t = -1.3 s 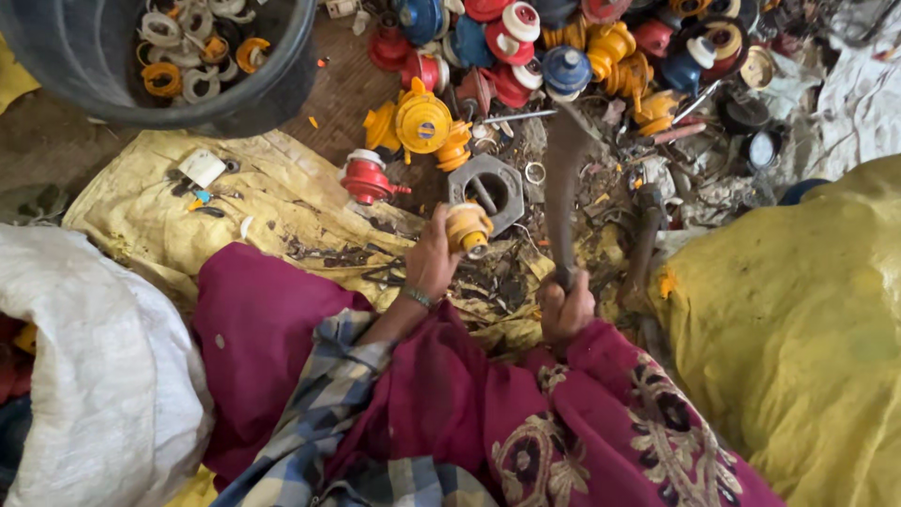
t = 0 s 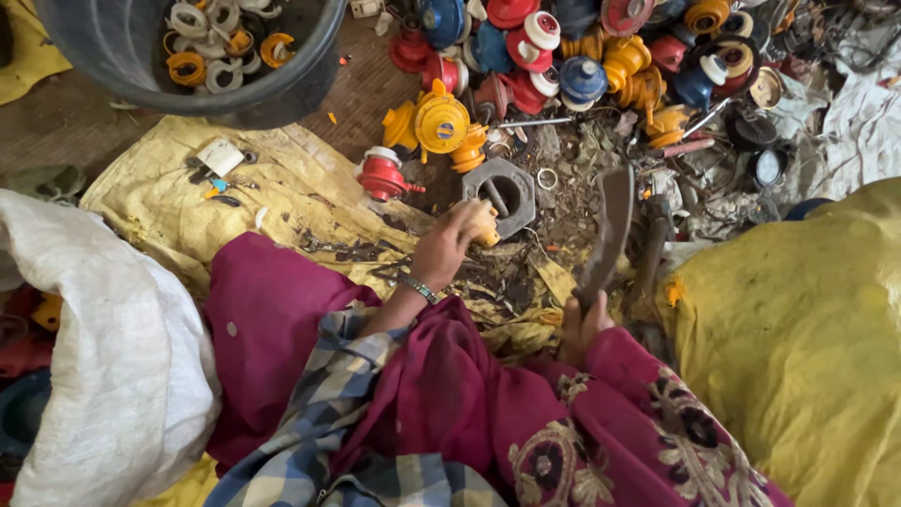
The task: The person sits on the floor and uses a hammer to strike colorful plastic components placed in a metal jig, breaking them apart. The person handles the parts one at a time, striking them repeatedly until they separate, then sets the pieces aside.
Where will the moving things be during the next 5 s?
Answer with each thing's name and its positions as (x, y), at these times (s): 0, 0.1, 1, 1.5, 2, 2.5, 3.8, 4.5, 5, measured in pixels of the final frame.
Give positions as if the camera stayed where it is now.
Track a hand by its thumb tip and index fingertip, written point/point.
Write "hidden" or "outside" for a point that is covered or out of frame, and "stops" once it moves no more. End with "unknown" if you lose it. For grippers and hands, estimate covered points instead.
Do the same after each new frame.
yellow gas regulator with white rim: (481, 225) (471, 222) (467, 212) (463, 212) (461, 213) (462, 209) (456, 207) (442, 206) (448, 213)
curved metal chopping blade: (607, 246) (604, 262) (542, 257) (540, 260) (510, 252) (511, 246) (556, 229) (565, 277) (508, 260)
left hand: (475, 222)/(473, 193) (465, 218)/(465, 193) (464, 206)/(462, 180) (459, 204)/(458, 178) (461, 202)/(463, 180) (460, 192)/(463, 175) (444, 192)/(448, 173) (416, 188)/(428, 175) (419, 192)/(442, 190)
right hand: (569, 298)/(584, 288) (571, 302)/(587, 289) (551, 298)/(554, 303) (542, 309)/(553, 304) (521, 309)/(536, 288) (524, 300)/(532, 285) (552, 293)/(564, 288) (552, 309)/(563, 304) (537, 308)/(545, 301)

